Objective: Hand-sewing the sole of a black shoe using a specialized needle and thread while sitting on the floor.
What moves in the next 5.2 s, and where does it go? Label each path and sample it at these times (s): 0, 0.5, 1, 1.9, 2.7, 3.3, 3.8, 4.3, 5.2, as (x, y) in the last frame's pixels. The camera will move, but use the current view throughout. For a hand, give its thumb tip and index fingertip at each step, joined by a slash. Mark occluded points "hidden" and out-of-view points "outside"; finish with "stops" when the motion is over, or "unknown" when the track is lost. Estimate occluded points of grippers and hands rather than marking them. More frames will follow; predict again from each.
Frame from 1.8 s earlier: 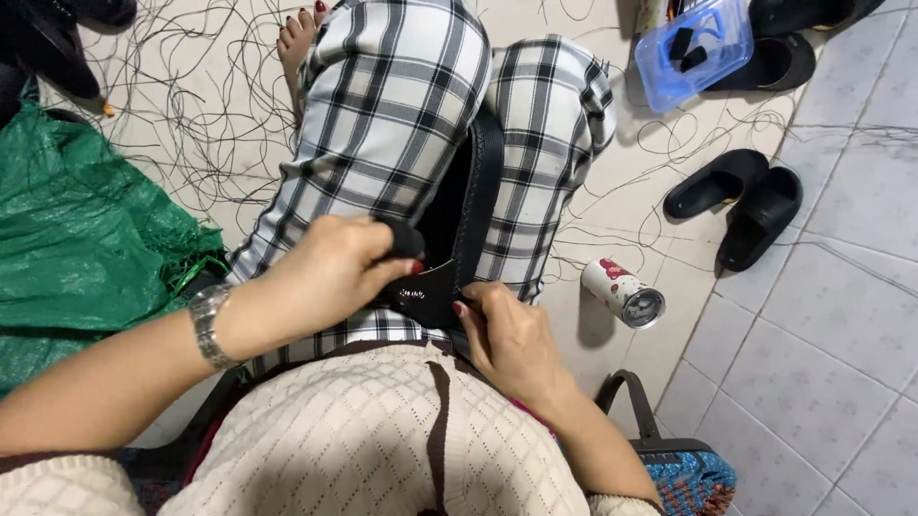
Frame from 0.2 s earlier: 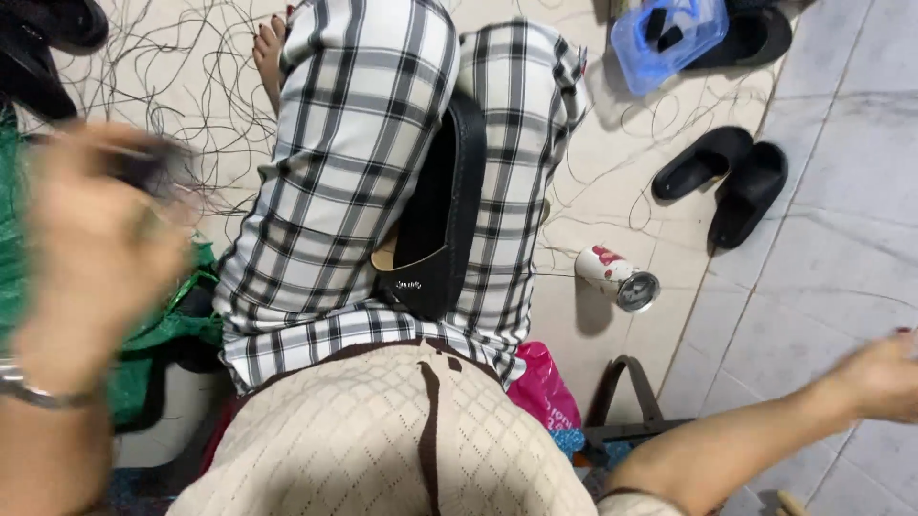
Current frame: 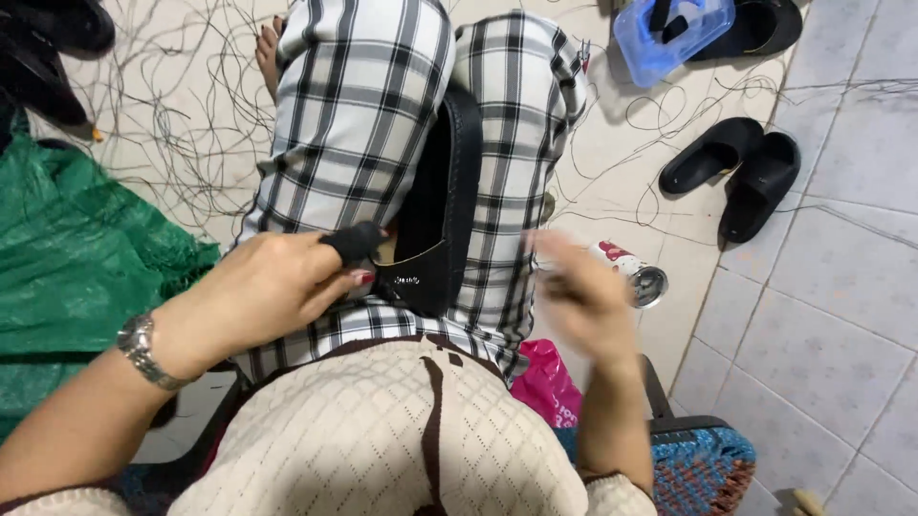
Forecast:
sewing awl with wooden handle: (552, 284) (525, 281) (528, 257) (454, 277) (456, 289) (503, 297) (482, 286) (862, 324) (494, 277)
black sewing thread: hidden (469, 278) (485, 260) (429, 269) (409, 256) (461, 279) (463, 271) hidden hidden
left hand: (351, 277)/(332, 276) (388, 311)/(391, 290) (222, 233)/(187, 263) (416, 283)/(381, 289) (383, 267)/(382, 265) (347, 237)/(366, 223) (366, 260)/(369, 252) (287, 238)/(304, 219) (211, 117)/(185, 74)
right hand: (562, 283)/(567, 242) (493, 280)/(499, 290) (521, 268)/(509, 242) (475, 301)/(456, 286) (454, 300)/(459, 275) (477, 301)/(489, 262) (491, 264)/(488, 262) (848, 317)/outside (494, 294)/(472, 265)

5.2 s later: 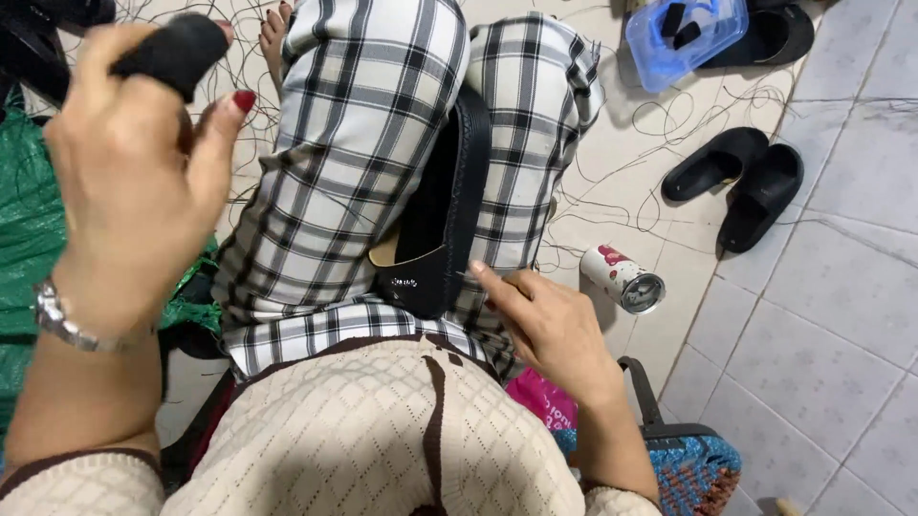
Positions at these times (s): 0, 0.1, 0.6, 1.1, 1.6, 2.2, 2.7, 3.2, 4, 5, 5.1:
black slide sandal with white logo: (440, 208) (440, 208) (445, 204) (444, 198) (495, 231) (438, 214) (452, 206) (454, 194) (498, 234) (446, 195) (450, 204)
sewing awl with wooden handle: (502, 282) (501, 286) (497, 290) (455, 272) hidden hidden (498, 296) (496, 291) hidden (461, 273) (466, 275)
left hand: (220, 104)/(194, 58) (353, 191)/(337, 173) (420, 280)/(387, 286) (417, 268)/(381, 272) (443, 324)/(429, 320) (369, 298)/(365, 293) (470, 219)/(412, 224) (470, 214)/(422, 218) (417, 292)/(402, 295) (441, 256)/(415, 174) (450, 234)/(438, 176)
right hand: (501, 299)/(480, 269) (502, 297)/(475, 270) (504, 307)/(467, 263) (482, 289)/(466, 266) (525, 247)/(603, 170) (470, 197)/(518, 99) (515, 326)/(476, 265) (512, 320)/(487, 261) (535, 253)/(613, 174) (463, 291)/(470, 263) (494, 311)/(472, 257)

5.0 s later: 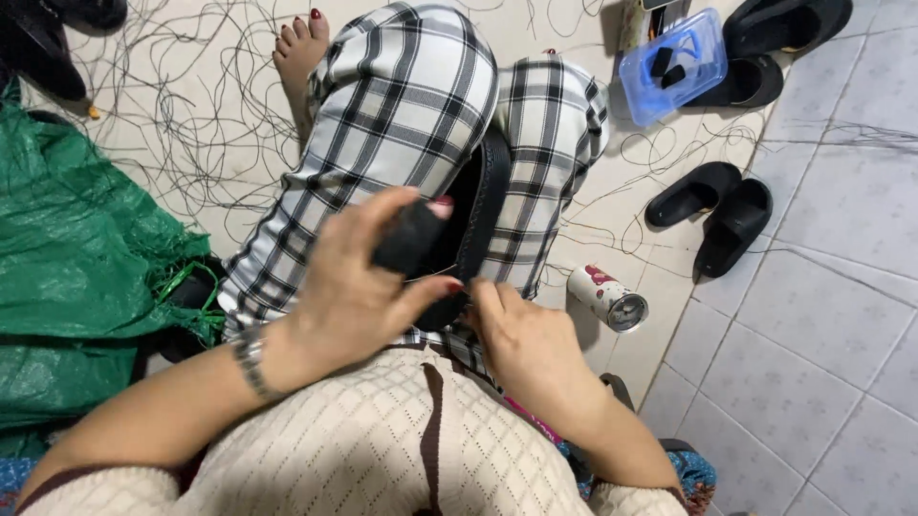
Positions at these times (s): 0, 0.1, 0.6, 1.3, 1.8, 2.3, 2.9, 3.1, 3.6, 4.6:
black slide sandal with white logo: (469, 226) (467, 232) (451, 233) (461, 229) (458, 226) (453, 221) (458, 232) stops
sewing awl with wooden handle: (473, 298) (478, 299) (517, 313) (517, 309) (500, 303) (460, 292) (471, 303) (475, 310) (534, 316) hidden
black sewing thread: hidden hidden hidden (443, 282) (443, 279) (444, 276) (437, 276) (442, 280) (485, 293) hidden
left hand: (460, 283)/(441, 206) (464, 260)/(457, 206) (274, 171)/(240, 197) (429, 292)/(382, 295) (433, 302)/(404, 304) (410, 296)/(393, 299) (409, 280)/(395, 284) (405, 293)/(393, 298) (403, 270)/(410, 263) (126, 181)/(99, 184)
right hand: (475, 315)/(483, 289) (503, 334)/(484, 283) (517, 339)/(488, 286) (516, 327)/(482, 281) (500, 318)/(467, 287) (460, 295)/(464, 290) (472, 307)/(475, 296) (484, 325)/(480, 293) (495, 330)/(494, 325) unknown

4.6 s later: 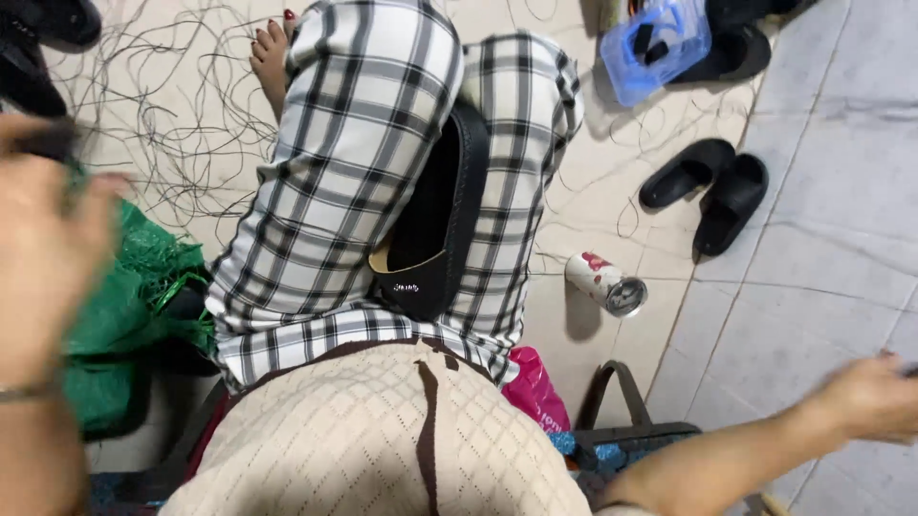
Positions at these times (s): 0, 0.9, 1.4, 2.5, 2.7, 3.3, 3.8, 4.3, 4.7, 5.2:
sewing awl with wooden handle: hidden (525, 287) (498, 290) (472, 288) (463, 286) (552, 318) (523, 287) (549, 297) (578, 293) (592, 290)
black sewing thread: hidden (474, 271) hidden hidden (415, 258) (486, 287) (481, 272) (499, 286) (506, 265) (505, 265)
left hand: (115, 189)/(88, 193) (379, 333)/(330, 344) (352, 245)/(319, 261) (346, 280)/(345, 278) (363, 302)/(363, 291) (403, 274)/(408, 273) (371, 262)/(390, 248) (370, 264)/(387, 251) (328, 228)/(332, 228) (358, 283)/(349, 271)

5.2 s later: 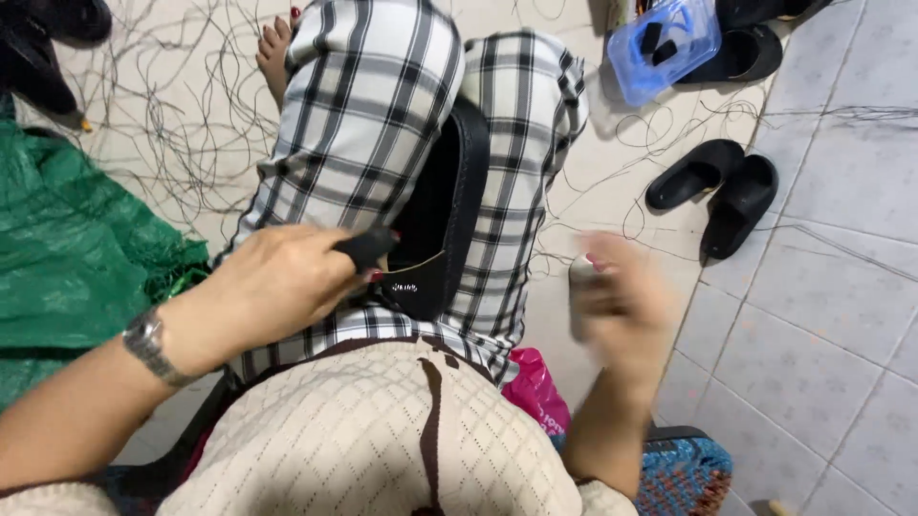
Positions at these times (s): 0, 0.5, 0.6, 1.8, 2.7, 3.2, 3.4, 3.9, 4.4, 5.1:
black slide sandal with white logo: (438, 212) (438, 212) (438, 212) (438, 212) (444, 207) (482, 218) (516, 241) (441, 214) stops
sewing awl with wooden handle: (597, 291) (503, 301) (493, 305) (504, 282) (474, 273) (531, 281) (555, 284) (520, 293) (464, 274) (494, 285)
black sewing thread: (509, 264) (454, 278) (451, 282) hidden hidden hidden hidden hidden (420, 248) hidden
left hand: (360, 279)/(351, 266) (388, 276)/(323, 280) (367, 295)/(308, 311) (212, 134)/(158, 163) (417, 284)/(386, 286) (460, 316)/(431, 312) (426, 308)/(402, 309) (390, 319)/(417, 291) (389, 253)/(392, 245) (400, 268)/(392, 274)
right hand: (600, 287)/(614, 247) (468, 284)/(472, 286) (461, 282)/(465, 288) (504, 300)/(470, 256) (478, 285)/(448, 265) (509, 255)/(578, 177) (541, 241)/(619, 183) (477, 186)/(505, 94) (458, 282)/(450, 258) (493, 301)/(467, 269)

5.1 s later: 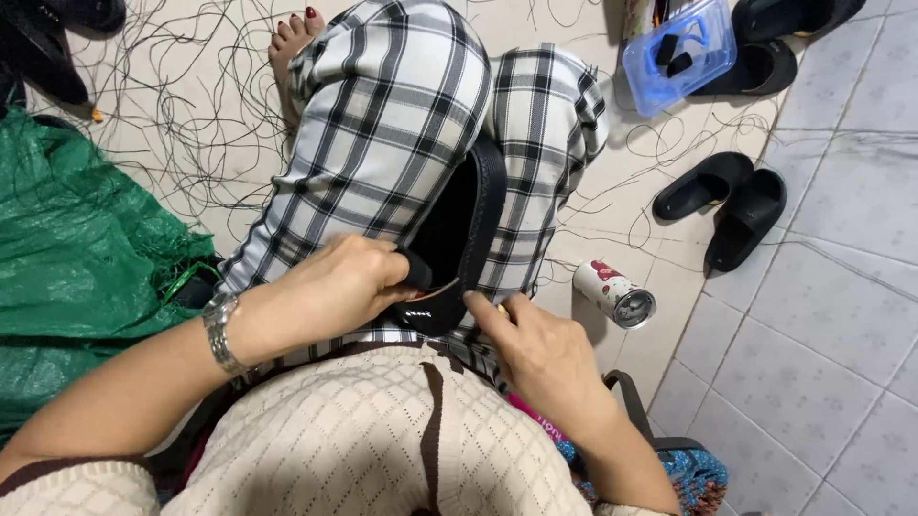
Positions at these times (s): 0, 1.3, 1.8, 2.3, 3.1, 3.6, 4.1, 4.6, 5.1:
black slide sandal with white logo: (453, 236) (472, 235) (472, 235) (472, 235) (472, 235) (465, 226) (463, 227) (454, 225) (466, 234)
sewing awl with wooden handle: (501, 310) (780, 337) (538, 320) (525, 295) (517, 303) (515, 308) (489, 294) (471, 286) (478, 297)
black sewing thread: hidden hidden (496, 293) (476, 285) hidden hidden hidden (424, 267) (444, 274)
left hand: (407, 290)/(399, 295) (178, 183)/(181, 159) (386, 301)/(370, 291) (376, 310)/(381, 265) (359, 242)/(313, 264) (447, 313)/(409, 312) (432, 317)/(397, 317) (384, 296)/(358, 301) (416, 278)/(415, 275)
right hand: (499, 325)/(474, 292) (758, 282)/(770, 288) (509, 319)/(520, 276) (486, 297)/(493, 303) (514, 316)/(495, 280) (514, 328)/(480, 279) (510, 320)/(481, 287) (481, 307)/(465, 279) (482, 312)/(483, 289)

